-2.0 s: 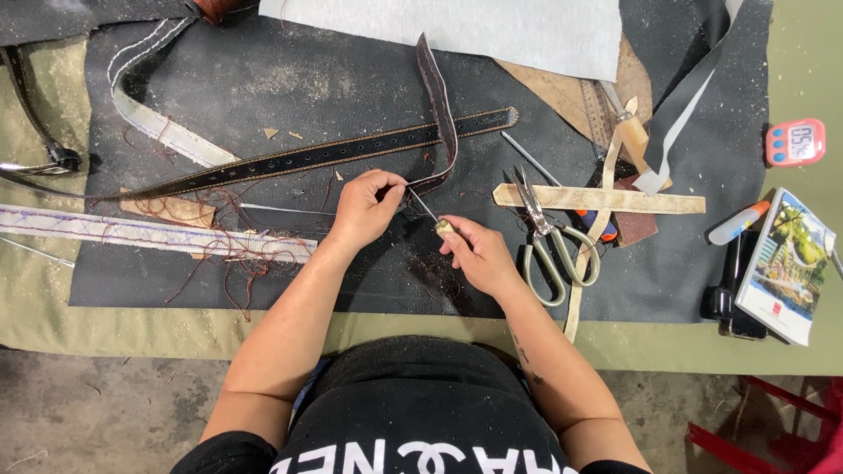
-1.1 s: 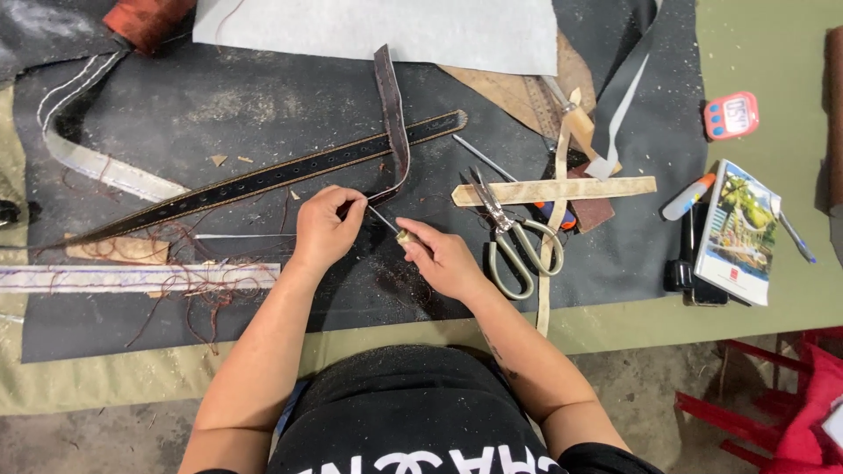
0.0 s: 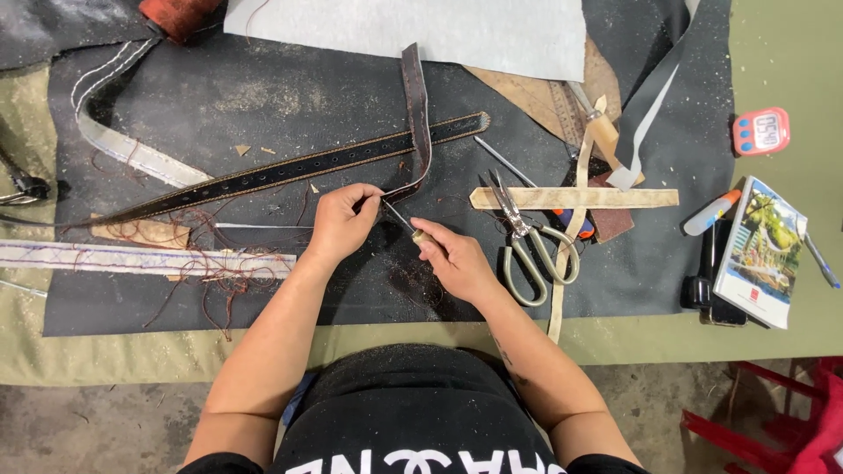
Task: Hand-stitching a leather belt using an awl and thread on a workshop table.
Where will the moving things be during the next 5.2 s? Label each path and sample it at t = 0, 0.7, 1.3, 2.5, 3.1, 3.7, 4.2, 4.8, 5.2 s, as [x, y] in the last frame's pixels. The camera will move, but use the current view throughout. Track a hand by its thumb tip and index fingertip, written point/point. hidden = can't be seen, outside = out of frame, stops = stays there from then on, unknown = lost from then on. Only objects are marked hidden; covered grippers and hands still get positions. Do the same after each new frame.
wooden-handled awl: [418, 236] [414, 237] [410, 234] [396, 231] [401, 234] [396, 234] [397, 231] [405, 230] [404, 230]
right hand: [425, 241]/[412, 222] [421, 240]/[407, 220] [412, 240]/[400, 216] [400, 234]/[387, 210] [411, 232]/[391, 216] [400, 238]/[387, 217] [398, 238]/[388, 213] [409, 236]/[398, 213] [405, 239]/[398, 213]

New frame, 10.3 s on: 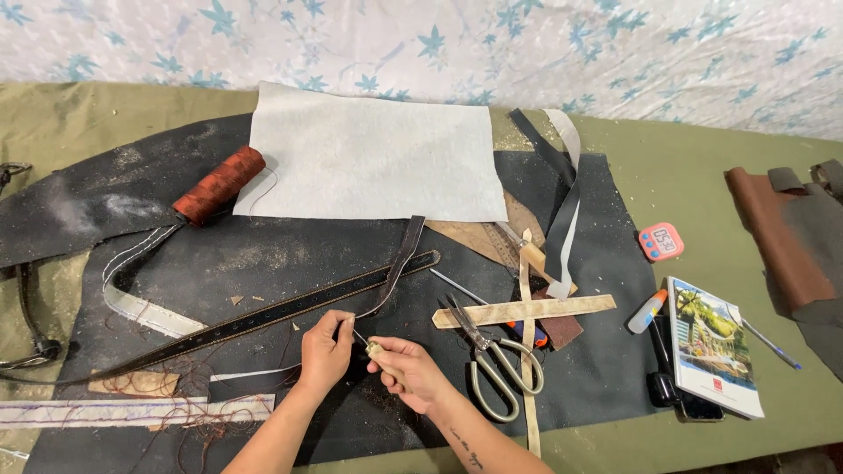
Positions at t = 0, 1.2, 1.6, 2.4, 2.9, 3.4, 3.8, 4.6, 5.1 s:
wooden-handled awl: [373, 349] [375, 347] [375, 346] [377, 348] [383, 350] stops
right hand: [376, 354]/[369, 340] [375, 360]/[366, 333] [371, 365]/[365, 335] [375, 360]/[366, 334] [383, 359]/[373, 337] [385, 362]/[378, 335] stops

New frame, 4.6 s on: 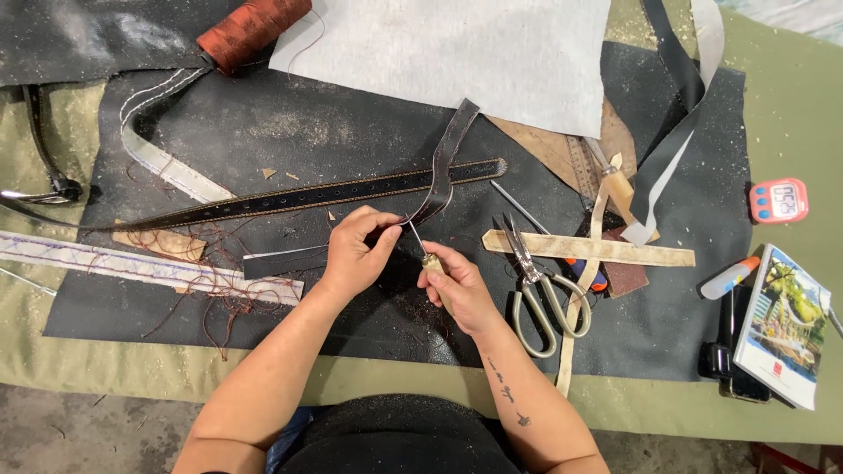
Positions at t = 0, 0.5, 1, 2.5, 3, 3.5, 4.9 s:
dark leather strap with pale edges: [411, 220] [408, 225] [409, 223] [391, 223] [397, 223] stops
left hand: [397, 224]/[399, 219] [397, 230]/[398, 226] [395, 224]/[399, 227] [384, 227]/[382, 219] [386, 225]/[388, 220] [394, 230]/[398, 228] [390, 230]/[395, 224]

